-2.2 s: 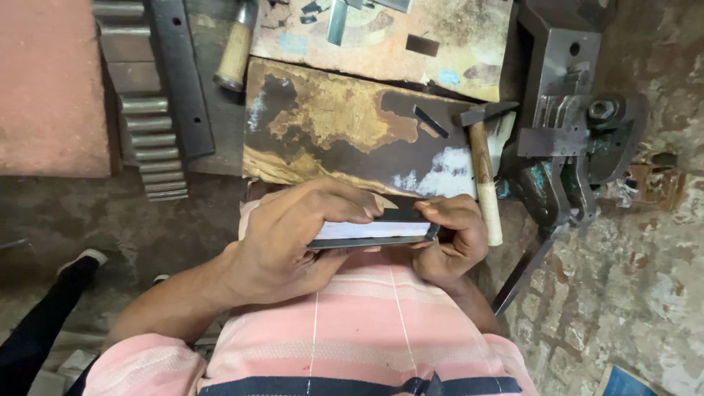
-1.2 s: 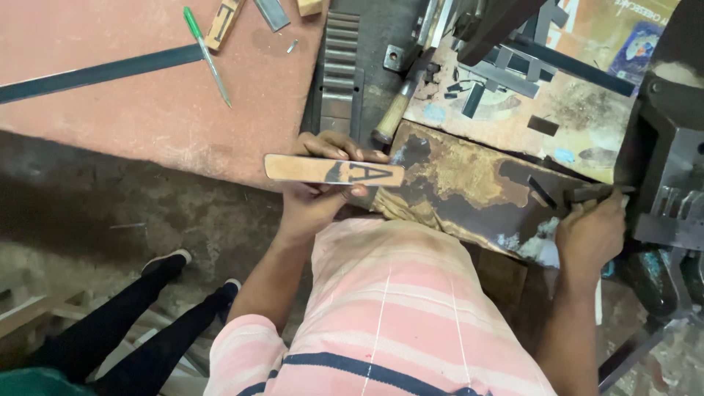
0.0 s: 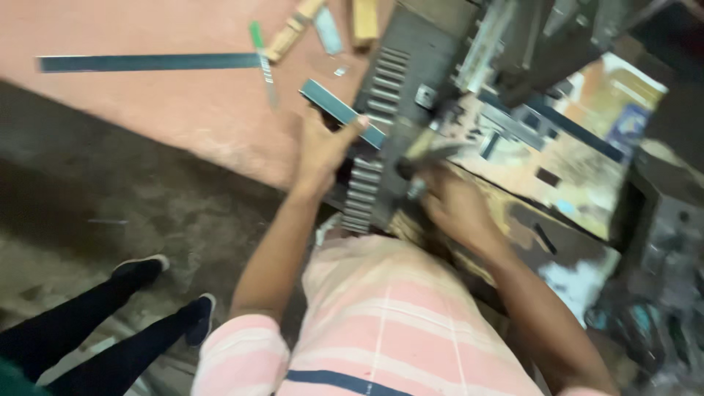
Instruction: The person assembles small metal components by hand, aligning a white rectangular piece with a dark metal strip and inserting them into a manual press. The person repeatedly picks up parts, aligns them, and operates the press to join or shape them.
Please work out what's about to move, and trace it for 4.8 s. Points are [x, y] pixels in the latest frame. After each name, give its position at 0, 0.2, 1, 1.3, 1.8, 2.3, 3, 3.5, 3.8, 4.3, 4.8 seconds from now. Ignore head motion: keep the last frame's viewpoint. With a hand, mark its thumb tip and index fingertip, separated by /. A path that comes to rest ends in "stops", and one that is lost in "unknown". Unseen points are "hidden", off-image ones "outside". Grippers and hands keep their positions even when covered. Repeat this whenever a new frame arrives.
dark metal strip bent into a loop: [343, 114] [382, 142] [491, 220] [491, 223] [483, 228] [495, 228] [515, 259] [522, 273] [547, 284] [547, 280] [580, 295]
white-faced wooden block marked A: [345, 110] [377, 141] [484, 214] [485, 219] [477, 226] [489, 225] [505, 254] [513, 263] [539, 279] [534, 273] [561, 288]
hammer with wooden handle: [445, 196] [563, 207] [587, 233] stops
left hand: [371, 111]/[348, 94] [409, 156]/[375, 114] [462, 206]/[473, 166] [473, 206]/[481, 189] [465, 205]/[475, 191] [481, 212]/[494, 192] [513, 263]/[520, 223] [511, 273]/[547, 255] [526, 277]/[546, 264] [531, 276]/[546, 263] [581, 318]/[596, 278]
right hand: [435, 185]/[431, 169] [530, 192]/[543, 180] [498, 253]/[519, 235] [497, 249]/[515, 239] [495, 253]/[507, 251] [505, 254]/[517, 251] [522, 285]/[543, 286] [527, 290]/[549, 290] [560, 302]/[564, 284] [551, 291]/[559, 276] [605, 278]/[576, 263]

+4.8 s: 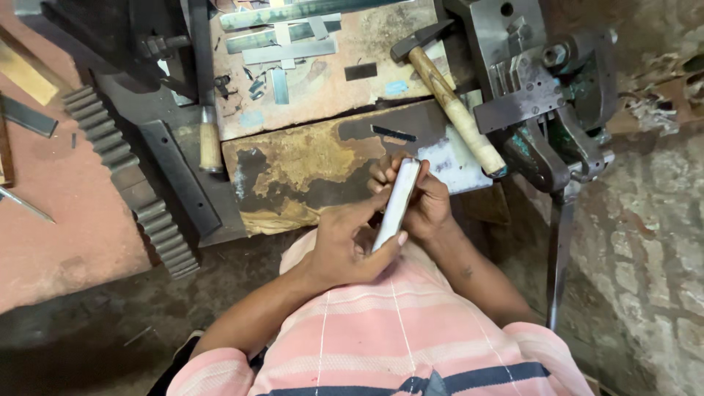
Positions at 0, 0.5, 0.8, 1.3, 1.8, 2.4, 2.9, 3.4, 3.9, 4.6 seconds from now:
dark metal strip bent into a loop: [403, 207] [410, 220] [405, 222] [376, 203] [351, 199] [347, 125] [502, 52] [531, 48] [532, 6] [248, 204]
white-faced wooden block marked A: [396, 206] [402, 219] [399, 222] [378, 203] [367, 203] [442, 147] [305, 106] stops
steel lever handle of manual press: [559, 259] [559, 259] [559, 259] [559, 259] [559, 259] [559, 259] [559, 268] [552, 311] [546, 270] hidden
left hand: [399, 237]/[393, 186] [400, 240]/[394, 197] [395, 232]/[390, 198] [378, 216]/[369, 178] [357, 196]/[351, 183] [340, 113]/[335, 87] [500, 63]/[508, 42] [515, 59]/[530, 54] [514, 37]/[532, 16] [217, 232]/[212, 211]
right hand: [427, 167]/[399, 169] [429, 159]/[401, 174] [432, 166]/[402, 177] [396, 186]/[381, 166] [373, 196]/[366, 172] [430, 135]/[438, 119] [546, 266]/[573, 267] [544, 316]/[561, 327] [543, 296]/[565, 304] [299, 181]/[294, 172]

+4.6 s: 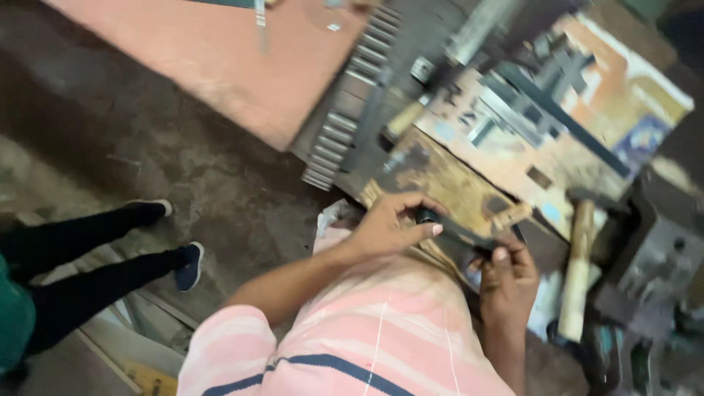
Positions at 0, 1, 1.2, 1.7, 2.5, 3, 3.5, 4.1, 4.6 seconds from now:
dark metal strip bent into a loop: [460, 231] [421, 193] [417, 182] [407, 162] hidden hidden hidden hidden [478, 176]
white-faced wooden block: hidden outside outside outside [302, 10] [303, 10] [317, 7] stops
white-faced wooden block marked J: hidden hidden hidden hidden outside outside outside [363, 4] [522, 212]
left hand: [440, 234]/[446, 216] [408, 182]/[407, 156] [405, 181]/[405, 157] [410, 177]/[421, 156] [423, 192]/[441, 193] [406, 189]/[426, 188] [409, 190]/[424, 180] [396, 174]/[413, 167] [491, 207]/[496, 170]
right hand: [502, 248]/[499, 239] [455, 213]/[452, 205] [449, 208]/[444, 202] [435, 156]/[445, 137] [303, 5]/[297, 24] outside/[283, 9] outside [391, 47]/[378, 39] [559, 249]/[543, 227]

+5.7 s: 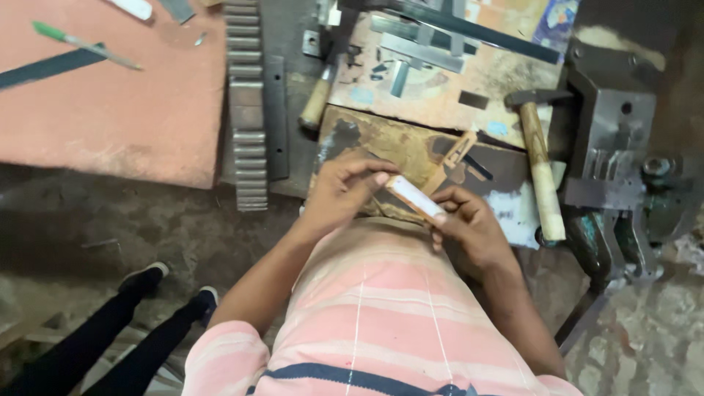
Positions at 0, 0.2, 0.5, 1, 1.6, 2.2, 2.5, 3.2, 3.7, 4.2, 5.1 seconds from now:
dark metal strip bent into a loop: [380, 198] [349, 160] [360, 161] [378, 163] [399, 165] [455, 195] [410, 206] [399, 179] [429, 194] [424, 191] [417, 193]
white-faced wooden block marked J: [415, 198] [397, 168] [136, 153] [57, 129] [441, 168] [444, 201] [412, 190] [400, 189] [428, 199] [428, 185] [420, 188]
left hand: [382, 174]/[392, 164] [363, 166]/[367, 142] [340, 192]/[338, 170] [362, 218]/[362, 184] [387, 185]/[389, 155] [443, 207]/[448, 177] [408, 188]/[410, 177] [378, 180]/[367, 161] [393, 192]/[405, 175] [405, 191]/[414, 164] [400, 183]/[403, 153]
right hand: [437, 212]/[431, 203] [391, 189]/[388, 185] [186, 157]/[149, 135] [98, 139]/[70, 122] [442, 186]/[455, 163] [454, 214]/[459, 197] [445, 206]/[443, 192] [447, 200]/[454, 167] [459, 212]/[466, 196] [440, 220]/[458, 190] [435, 216]/[450, 207]

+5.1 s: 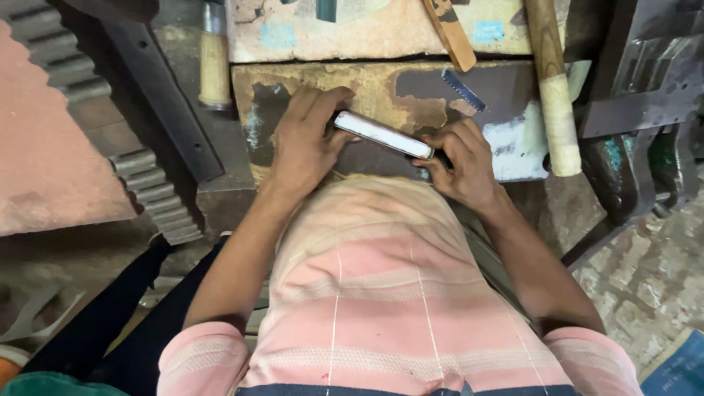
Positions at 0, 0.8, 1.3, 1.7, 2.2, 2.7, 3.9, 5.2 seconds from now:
dark metal strip bent into a loop: [383, 139] [392, 143] [390, 130] [380, 125] [361, 151] [348, 162] [354, 127] [353, 149]
hammer with wooden handle: [551, 75] [551, 75] [551, 75] [551, 75] [537, 28] [396, 152] [463, 191] [410, 163]
white-faced wooden block marked J: [383, 134] [393, 136] [394, 148] [384, 136] [355, 139] [343, 150] [349, 129] [361, 147]
left hand: [355, 131]/[347, 90] [362, 131]/[347, 92] [409, 157]/[390, 97] [393, 165]/[367, 96] [368, 168]/[367, 164] [351, 175]/[341, 179] [349, 136]/[358, 109] [349, 134]/[353, 101]
right hand: [414, 158]/[432, 143] [423, 162]/[443, 156] [416, 174]/[390, 174] [400, 177]/[376, 172] [522, 1]/outside [367, 150]/[365, 118] [419, 173]/[433, 146] [358, 154]/[378, 103]

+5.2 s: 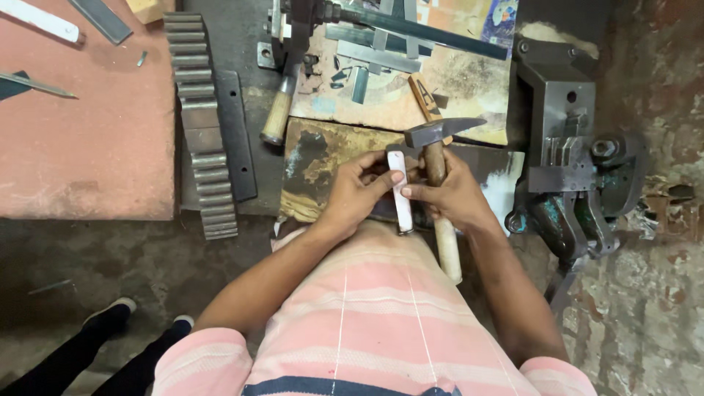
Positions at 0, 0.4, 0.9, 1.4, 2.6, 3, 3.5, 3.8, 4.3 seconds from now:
dark metal strip bent into a loop: [397, 189] [389, 163] [392, 185] [389, 161] hidden hidden hidden hidden [410, 192]
hammer with wooden handle: [439, 192] [460, 199] [494, 156] [503, 161] [480, 104] outside outside [460, 57] [489, 106]
white-faced wooden block marked J: [400, 190] [384, 170] [390, 185] [396, 160] [378, 155] stops
left hand: [398, 175]/[400, 158] [395, 174]/[384, 160] [394, 176]/[388, 162] [383, 170]/[380, 163] unknown
right hand: [401, 191]/[413, 162] [431, 180]/[444, 177] [463, 147]/[475, 128] [409, 173]/[415, 145] [445, 68]/[457, 67] outside outside [425, 13]/[440, 33] [423, 125]/[429, 111]

